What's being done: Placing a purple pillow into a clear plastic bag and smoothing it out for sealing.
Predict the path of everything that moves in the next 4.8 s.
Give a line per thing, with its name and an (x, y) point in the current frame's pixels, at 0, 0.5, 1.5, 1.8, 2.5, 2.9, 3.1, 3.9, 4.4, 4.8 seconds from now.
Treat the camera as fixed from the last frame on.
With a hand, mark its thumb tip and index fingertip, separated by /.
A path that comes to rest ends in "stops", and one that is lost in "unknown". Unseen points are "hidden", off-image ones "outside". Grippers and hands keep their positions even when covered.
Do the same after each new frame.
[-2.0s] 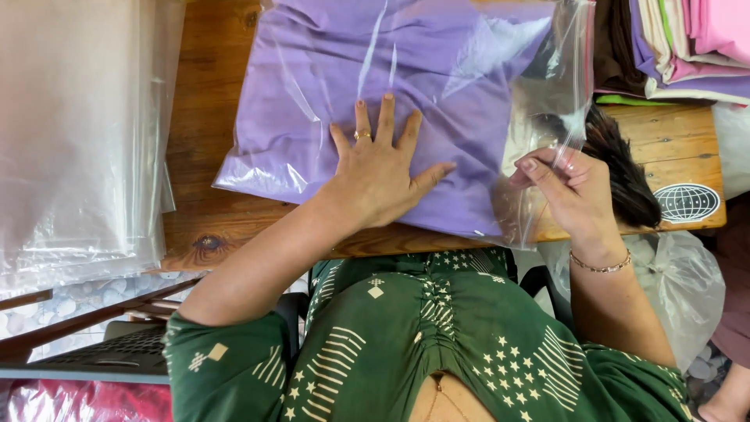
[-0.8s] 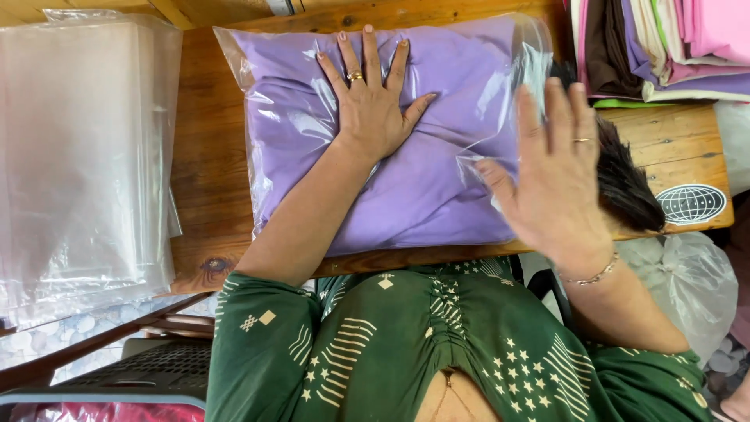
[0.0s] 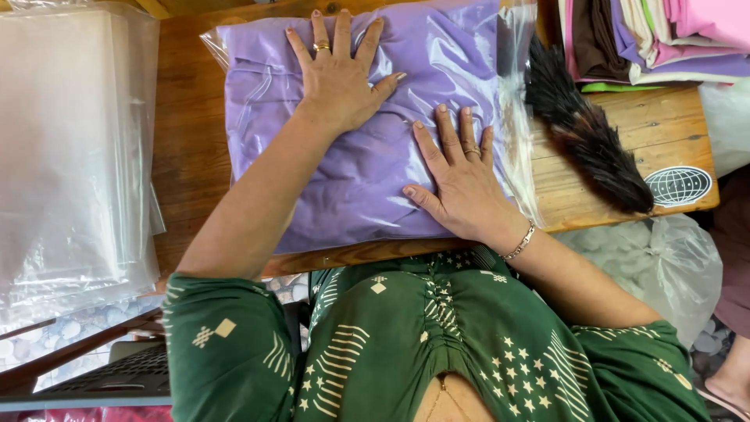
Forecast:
purple pillow: (363, 129) (336, 146) (337, 142) (335, 144) (330, 145) (330, 147) (331, 147) (332, 148) (331, 154) (331, 144)
clear plastic zip bag: (377, 129) (350, 146) (350, 140) (349, 142) (345, 142) (344, 144) (346, 144) (345, 146) (341, 153) (343, 143)
right hand: (403, 190)/(416, 125) (366, 216)/(377, 140) (380, 218)/(388, 150) (383, 219)/(388, 150) (378, 188)/(399, 124) (378, 187)/(396, 125) (378, 190)/(399, 127) (382, 185)/(396, 126) (319, 105)/(339, 38) (313, 116)/(328, 56)

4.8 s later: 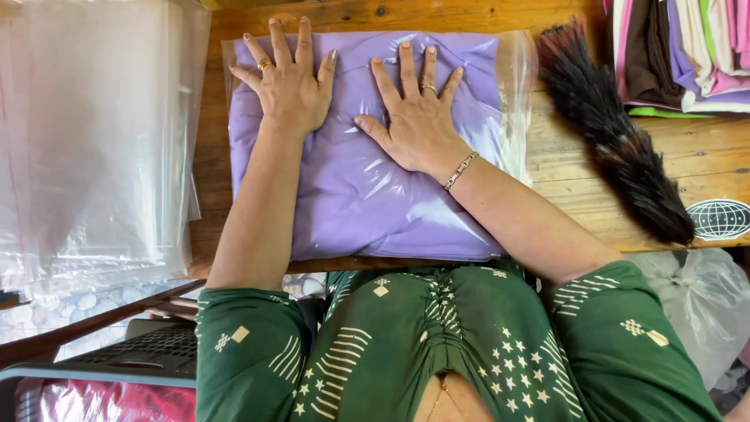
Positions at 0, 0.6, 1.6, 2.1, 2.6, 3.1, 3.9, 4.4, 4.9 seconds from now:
purple pillow: (369, 147) (370, 148) (379, 151) (360, 158) (359, 158) (361, 157) (351, 159) (325, 146) (346, 151)
clear plastic zip bag: (381, 147) (380, 147) (384, 150) (366, 158) (367, 157) (368, 157) (361, 159) (349, 149) (362, 150)
left hand: (331, 51)/(302, 20) (341, 71)/(305, 32) (362, 87)/(324, 41) (350, 91)/(313, 37) (453, 122)/(442, 76) (461, 101)/(451, 92) (452, 74)/(459, 42) (507, 96)/(519, 63) (462, 71)/(440, 17)
right hand: (357, 117)/(375, 59) (363, 132)/(379, 72) (416, 103)/(443, 54) (494, 76)/(524, 63) (516, 58)/(535, 81) (517, 60)/(530, 77) (485, 113)/(475, 112) (425, 115)/(422, 91) (457, 71)/(477, 39)

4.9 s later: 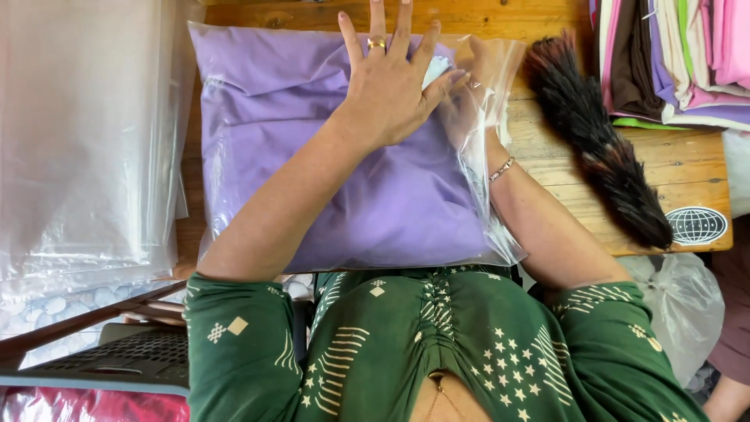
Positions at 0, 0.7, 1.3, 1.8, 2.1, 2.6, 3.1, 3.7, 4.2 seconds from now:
purple pillow: (337, 150) (339, 151) (346, 145) (354, 142) (361, 140) (357, 129) (343, 128) stops
clear plastic zip bag: (354, 150) (354, 149) (359, 144) (371, 138) (376, 136) (372, 128) (362, 127) stops
left hand: (455, 73)/(434, 19) (463, 118)/(464, 57) (464, 104)/(461, 51) unknown
right hand: (448, 74)/(468, 43) (462, 66)/(454, 40) (477, 214)/(484, 179) (525, 166)/(544, 136) (540, 163)/(535, 168) (486, 194)/(460, 171) (479, 200)/(459, 189) (464, 212)/(444, 202) (527, 216)/(521, 217)

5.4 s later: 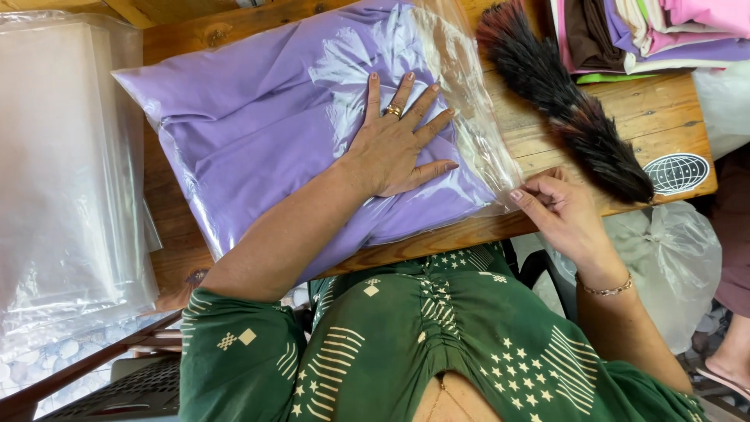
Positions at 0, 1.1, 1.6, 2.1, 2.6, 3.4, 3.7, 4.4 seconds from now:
purple pillow: (307, 138) (322, 175) (321, 173) (314, 174) (309, 173) (318, 168) stops
clear plastic zip bag: (327, 135) (339, 171) (338, 167) (331, 165) (326, 165) (336, 162) stops
left hand: (455, 164)/(454, 108) (453, 93)/(435, 64) (424, 16)/(411, 17) outside/(409, 4) outside/(404, 9) (420, 4)/(416, 2) (419, 3)/(420, 2) (429, 4)/(429, 7)
right hand: (515, 196)/(515, 193) (502, 225)/(503, 218) (505, 230)/(500, 226) (502, 232)/(497, 226) (512, 231)/(516, 206) (417, 21)/(421, 21) (428, 27)/(434, 33) (426, 29)/(429, 20)

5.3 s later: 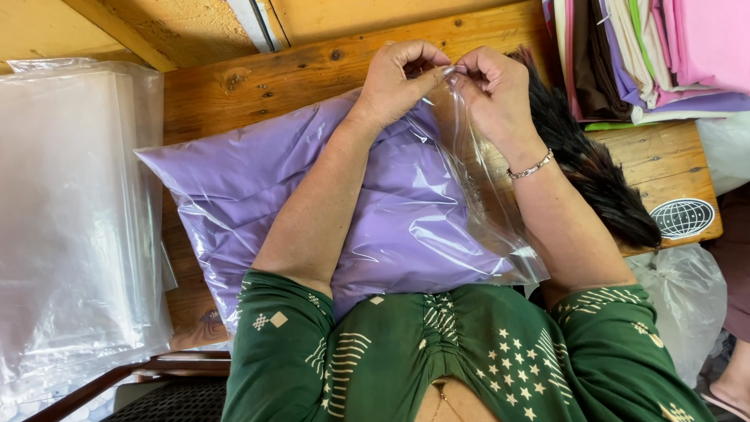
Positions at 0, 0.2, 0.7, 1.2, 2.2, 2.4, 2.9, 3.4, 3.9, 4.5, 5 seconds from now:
left hand: (447, 72)/(447, 69) (446, 66)/(440, 71) (442, 64)/(438, 68) (443, 71)/(437, 73) (450, 70)/(442, 74) (449, 73)/(444, 75) (442, 75)/(436, 75) (434, 63)/(427, 65) stops
right hand: (449, 78)/(457, 80) (445, 81)/(451, 81) (447, 89)/(454, 85) (446, 86)/(450, 83) (440, 87)/(451, 80) (446, 85)/(451, 83) (444, 89)/(450, 87) (444, 116)/(470, 114) (446, 103)/(451, 105) (440, 83)/(443, 84) (437, 80)/(439, 79)

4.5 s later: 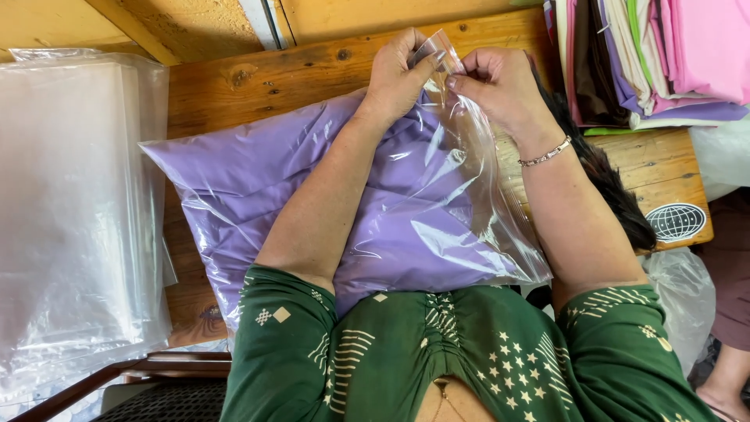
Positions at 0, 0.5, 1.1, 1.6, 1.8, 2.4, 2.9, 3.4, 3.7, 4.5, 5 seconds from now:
left hand: (438, 58)/(431, 61) (443, 61)/(433, 64) (451, 66)/(438, 74) (455, 84)/(448, 83) (459, 89)/(457, 85) (461, 100)/(458, 92) (458, 99)/(456, 90) (458, 104)/(449, 87) (454, 102)/(453, 83) (458, 83)/(457, 79) (462, 93)/(464, 85)
right hand: (447, 83)/(450, 85) (444, 81)/(446, 79) (454, 89)/(456, 91) (454, 95)/(458, 94) (457, 96)/(459, 97) (458, 113)/(459, 113) (462, 117)/(466, 120) (463, 122)/(467, 136) (461, 121)/(468, 123) stops

